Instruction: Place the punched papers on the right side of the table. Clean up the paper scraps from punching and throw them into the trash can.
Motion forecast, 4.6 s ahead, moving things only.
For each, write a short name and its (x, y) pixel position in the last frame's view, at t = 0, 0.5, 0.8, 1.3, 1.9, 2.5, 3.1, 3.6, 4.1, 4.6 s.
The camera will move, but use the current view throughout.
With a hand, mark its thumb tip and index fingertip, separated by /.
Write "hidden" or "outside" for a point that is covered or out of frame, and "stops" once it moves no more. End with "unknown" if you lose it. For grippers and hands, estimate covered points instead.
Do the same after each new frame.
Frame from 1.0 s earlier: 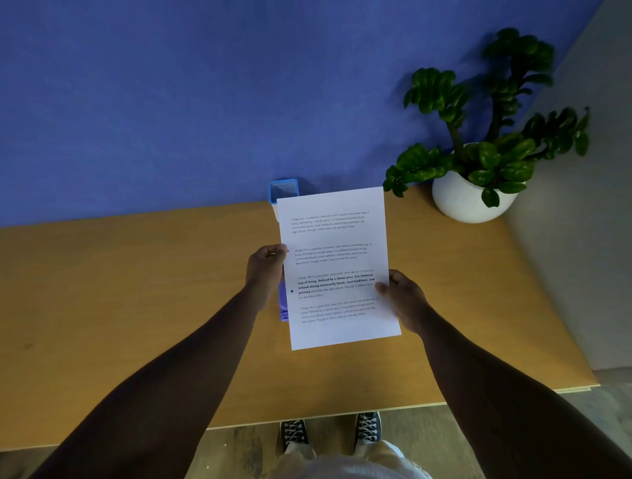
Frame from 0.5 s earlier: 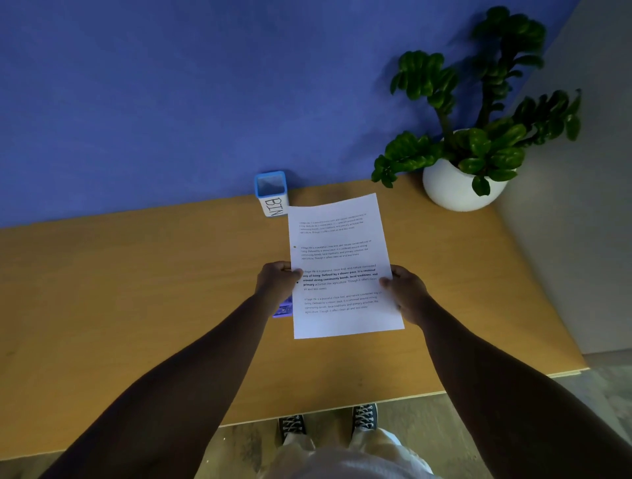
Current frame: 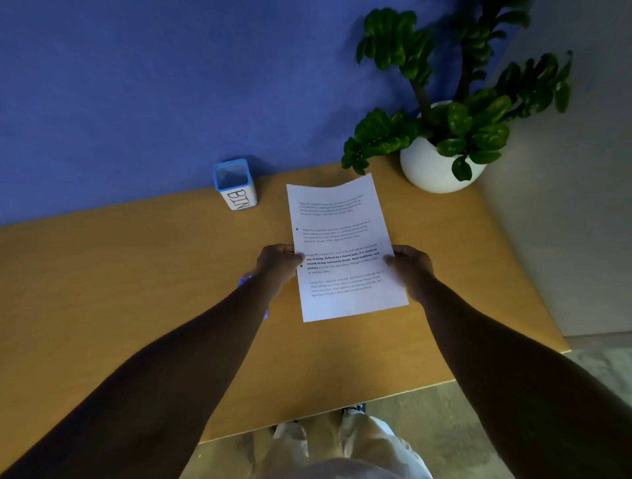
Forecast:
punched white printed paper: (343, 249) (357, 225) (359, 222) (360, 219) stops
purple hole punch: (245, 281) (245, 281) (245, 281) (245, 281) (245, 281) (245, 281) (245, 281) (245, 281) (251, 299) (251, 298)
left hand: (304, 254)/(303, 253) (322, 231)/(322, 231) (324, 224)/(325, 225) (323, 221)/(318, 216) (321, 225)/(317, 218) (306, 230)/(303, 223) (260, 250)/(253, 233) (239, 279)/(233, 273) (240, 283)/(236, 291) (239, 284)/(237, 294)
right hand: (387, 257)/(385, 249) (404, 233)/(393, 226) (403, 225)/(394, 218) (409, 219)/(402, 214) (409, 221)/(404, 215) (369, 229)/(378, 218) (321, 248)/(330, 229) (294, 273)/(302, 254) (283, 293)/(289, 270) (282, 296)/(290, 271)

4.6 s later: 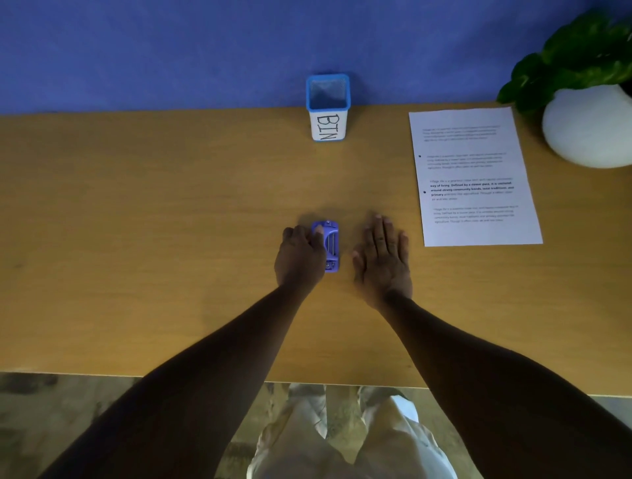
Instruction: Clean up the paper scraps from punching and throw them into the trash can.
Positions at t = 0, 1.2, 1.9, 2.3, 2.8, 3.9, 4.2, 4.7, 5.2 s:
purple hole punch: (327, 246) (258, 240) (221, 240) stops
left hand: (316, 227)/(308, 237) (242, 221)/(242, 236) (204, 224)/(205, 234) (198, 224)/(199, 236) (202, 226)/(197, 230) (301, 239)/(290, 214) (301, 239)/(290, 213) (303, 213)/(292, 191) (301, 152)/(288, 127)
right hand: (359, 251)/(371, 225) (359, 250)/(373, 225) (358, 251)/(373, 226) (358, 251)/(373, 225) (358, 251)/(372, 226) (331, 226)/(328, 224) (333, 227)/(331, 226) (331, 199)/(330, 199) (331, 96)/(324, 101)

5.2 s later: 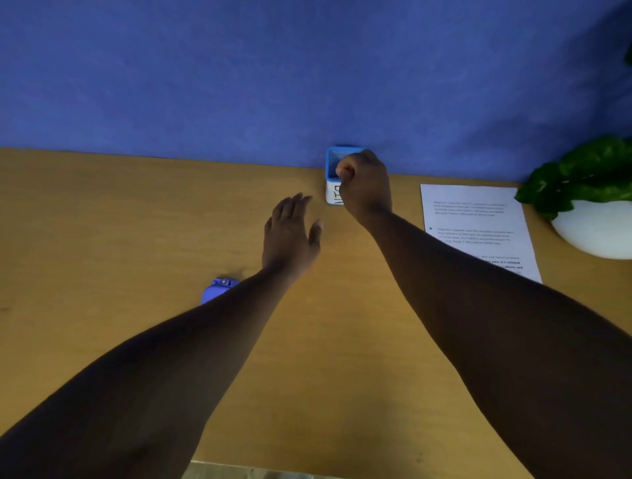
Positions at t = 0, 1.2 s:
right hand: (352, 173)/(344, 176) (364, 218)/(372, 195)

